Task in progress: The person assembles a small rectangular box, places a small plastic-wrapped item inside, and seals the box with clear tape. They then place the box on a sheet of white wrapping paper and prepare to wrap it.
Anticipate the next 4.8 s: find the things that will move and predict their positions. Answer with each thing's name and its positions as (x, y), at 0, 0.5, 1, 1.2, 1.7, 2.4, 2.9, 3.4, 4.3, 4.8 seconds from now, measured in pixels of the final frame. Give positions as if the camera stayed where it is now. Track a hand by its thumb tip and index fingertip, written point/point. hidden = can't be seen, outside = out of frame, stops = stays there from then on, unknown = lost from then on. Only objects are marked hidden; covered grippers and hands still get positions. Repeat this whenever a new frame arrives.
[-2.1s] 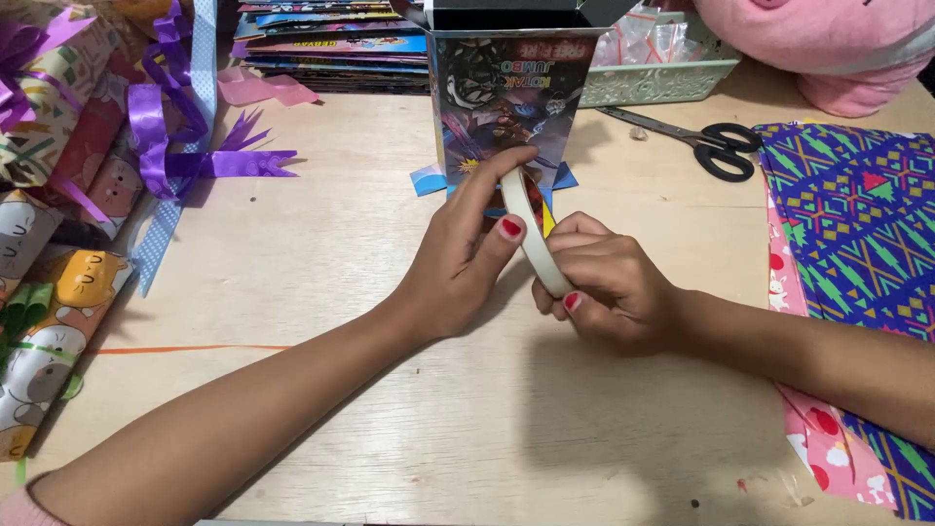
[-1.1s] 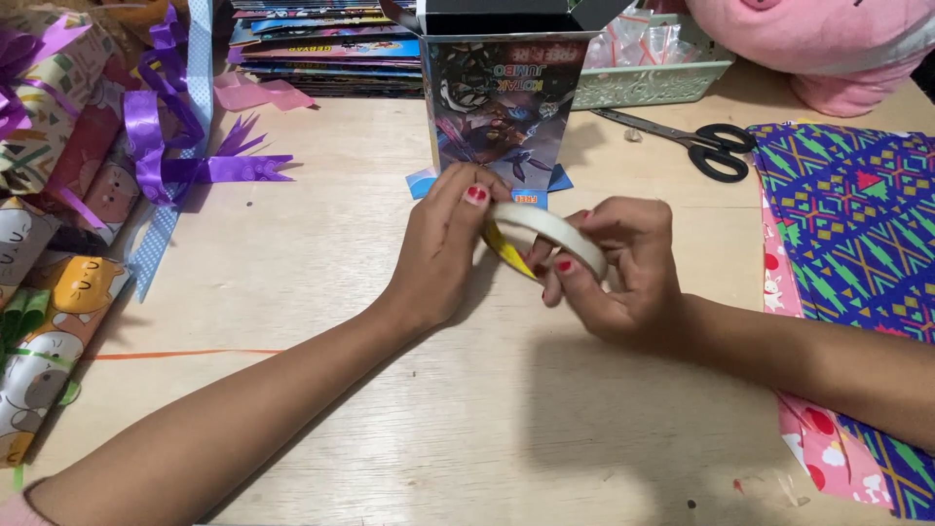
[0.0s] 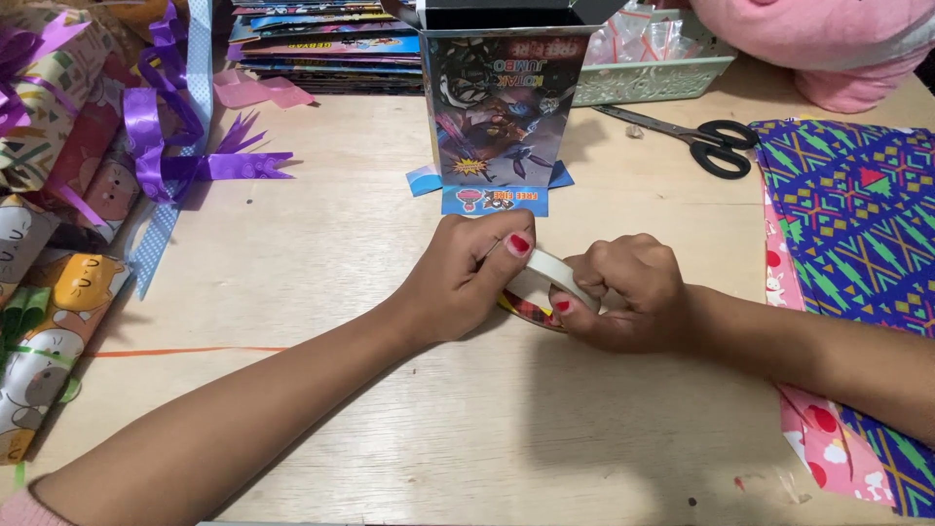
roll of clear tape: (545, 288) (500, 300) (502, 296) (503, 294) (501, 292) (493, 282) (561, 320) (580, 320) (541, 253) (552, 249)
left hand: (524, 229)/(521, 272) (493, 216)/(488, 260) (493, 217)/(467, 258) (498, 214)/(470, 255) (495, 214)/(468, 255) (461, 196)/(471, 230) (585, 311)/(540, 239) (603, 396)/(576, 265) (550, 249)/(566, 198) (566, 263)/(615, 215)
right hand: (565, 295)/(594, 300) (546, 297)/(532, 289) (555, 280)/(540, 274) (543, 267)/(555, 268) (545, 277)/(539, 273) (589, 273)/(592, 286) (593, 282)/(608, 290) (614, 286)/(613, 280) (614, 272)/(618, 271) (636, 214)/(646, 212)

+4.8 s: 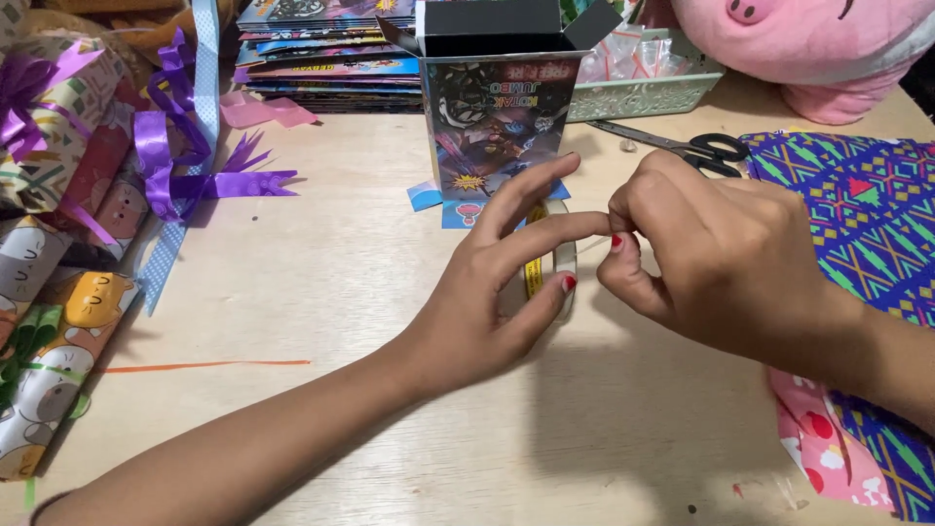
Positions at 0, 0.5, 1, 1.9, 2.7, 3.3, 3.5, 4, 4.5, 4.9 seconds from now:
roll of clear tape: (551, 259) (545, 257) (535, 253) (531, 252) (530, 253) (529, 258) (528, 258) (527, 257) (524, 250) (524, 246)
black-handled scissors: (681, 146) (681, 146) (676, 147) (752, 121) (632, 224) (631, 227) (623, 227) (642, 232) (620, 276) (608, 286)
left hand: (564, 272)/(610, 225) (565, 250)/(599, 196) (536, 246)/(566, 187) (537, 251)/(563, 191) (550, 271)/(564, 193) (554, 279)/(562, 193) (551, 280)/(559, 193) (545, 267)/(561, 180) (538, 256)/(573, 205) (545, 249)/(571, 220)
right hand: (631, 223)/(641, 222) (625, 186)/(652, 158) (714, 166)/(681, 138) (806, 147)/(752, 124) (678, 270)/(640, 222) (681, 241)/(646, 213) (673, 262)/(636, 206) (667, 315)/(653, 221) (662, 373)/(629, 287) (644, 390)/(616, 296)

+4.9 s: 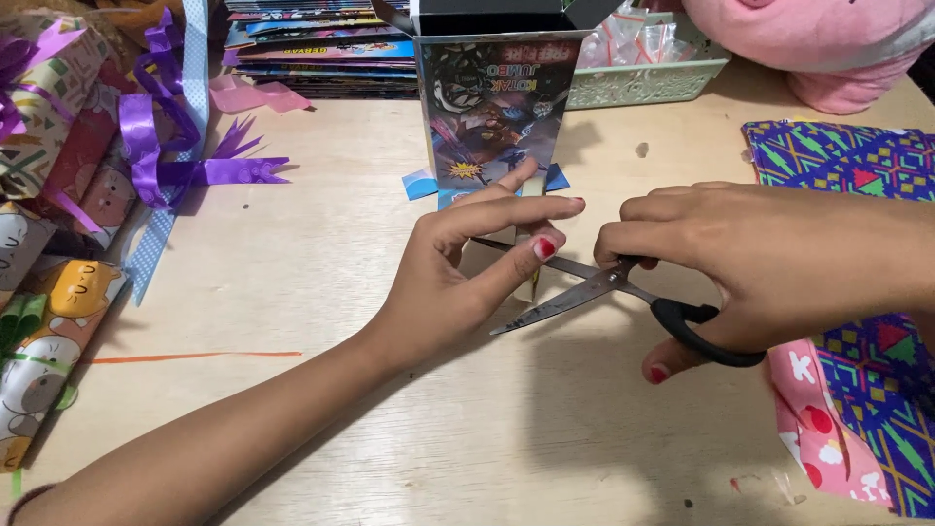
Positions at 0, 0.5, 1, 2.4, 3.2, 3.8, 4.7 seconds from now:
roll of clear tape: (529, 237) (535, 236) (546, 245) (545, 304) (674, 151) (661, 130) (661, 130)
black-handled scissors: (614, 278) (614, 277) (622, 291) (635, 188) (705, 87) (673, 144) (676, 109)
cut piece of clear tape: hidden hidden hidden (581, 317) (566, 280) (545, 242) (573, 216)
left hand: (551, 239)/(577, 210) (544, 240)/(572, 213) (552, 253)/(590, 211) (478, 297)/(599, 299) (549, 296)/(578, 265) (520, 261)/(555, 228) (511, 269)/(565, 222)
right hand: (649, 384)/(621, 289) (637, 387)/(635, 300) (662, 392)/(617, 295) (591, 266)/(576, 233) (694, 126)/(697, 116) (705, 179)/(694, 129) (587, 190)/(568, 194)

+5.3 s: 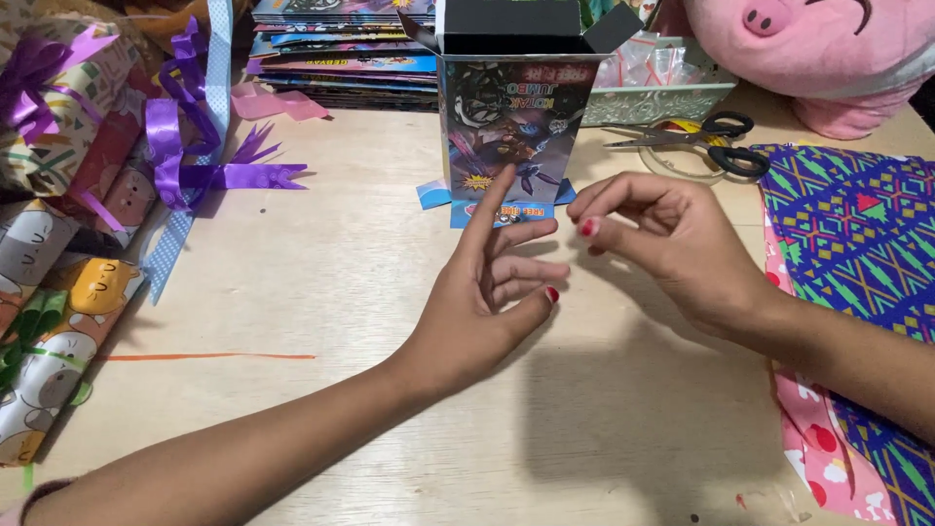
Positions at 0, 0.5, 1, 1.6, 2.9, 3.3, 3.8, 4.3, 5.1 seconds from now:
small printed cardboard box: (513, 120) (513, 120) (513, 120) (513, 120) (552, 139) (566, 150) (573, 145) (556, 148) (550, 154)
cut piece of clear tape: (574, 243) (540, 404) hidden hidden (425, 208) (413, 177) (438, 163) (437, 152) (435, 134)
left hand: (555, 296)/(507, 172) (559, 378)/(576, 374) (556, 364)/(569, 366) (559, 370)/(575, 359) (496, 143)/(512, 59) (525, 105)/(541, 74) (529, 73)/(505, 66) (521, 72)/(545, 45) (530, 69)/(550, 62)
right hand: (583, 227)/(584, 229) (535, 387)/(540, 385) (510, 381)/(512, 343) (516, 394)/(479, 303) (588, 127)/(631, 40) (655, 95)/(614, 84) (638, 68)/(665, 19) (622, 66)/(632, 37) (619, 65)/(586, 60)

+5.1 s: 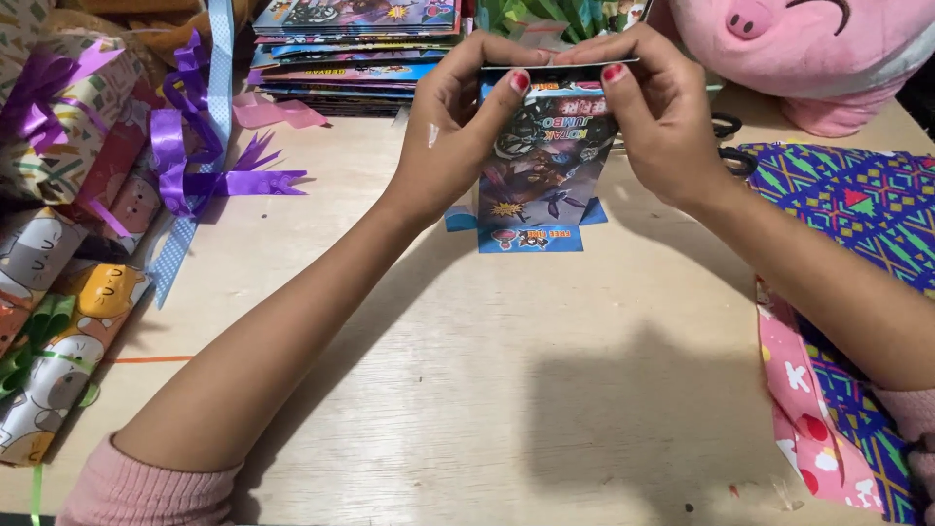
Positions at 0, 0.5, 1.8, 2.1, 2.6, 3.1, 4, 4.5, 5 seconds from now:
small printed cardboard box: (544, 153) (545, 157) (547, 163) (545, 163) (556, 163) (588, 144) (561, 103) (556, 162) (552, 167)
cut piece of clear tape: (432, 136) (419, 145) (435, 156) (433, 150) (456, 175) (531, 215) (618, 187) (599, 104) (582, 106)
left hand: (522, 71)/(542, 65) (546, 95)/(535, 97) (541, 102)/(548, 83) (545, 95)/(550, 77) (565, 113)/(582, 98) (615, 159)/(610, 146) (589, 141)/(600, 118) (580, 98)/(594, 81) (573, 93)/(579, 81)
right hand: (607, 66)/(577, 63) (606, 97)/(583, 84) (581, 106)/(567, 71) (585, 96)/(571, 62) (596, 117)/(606, 57) (561, 231)/(536, 221) (634, 151)/(619, 158) (603, 100)/(614, 101) (584, 100)/(594, 101)

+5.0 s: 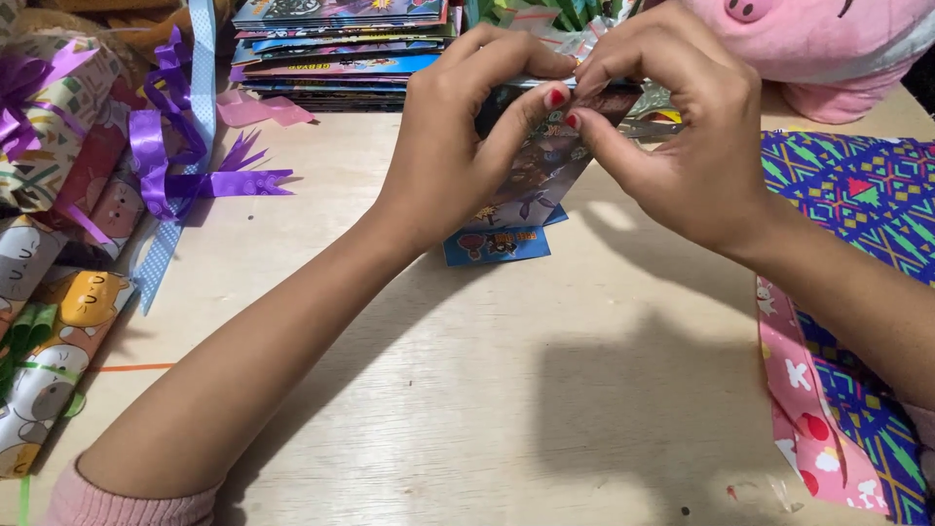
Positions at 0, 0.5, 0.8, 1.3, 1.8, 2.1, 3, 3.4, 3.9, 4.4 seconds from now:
small printed cardboard box: (541, 164) (539, 165) (539, 165) (538, 168) (541, 170) (543, 169) (527, 166) (541, 162) (535, 171) (532, 187)
left hand: (560, 86)/(567, 73) (556, 87)/(566, 74) (556, 87)/(564, 80) (557, 90)/(564, 86) (566, 101)/(567, 90) (568, 102)/(557, 100) (553, 102)/(563, 72) (571, 134)/(554, 55) (477, 99)/(461, 76) (468, 123)/(469, 105)
right hand: (573, 92)/(583, 94) (571, 96)/(589, 84) (569, 105)/(585, 88) (573, 107)/(590, 89) (597, 71)/(585, 82) (591, 76)/(574, 81) (583, 128)/(573, 61) (595, 109)/(596, 40) (578, 107)/(579, 104) (583, 118)/(584, 102)

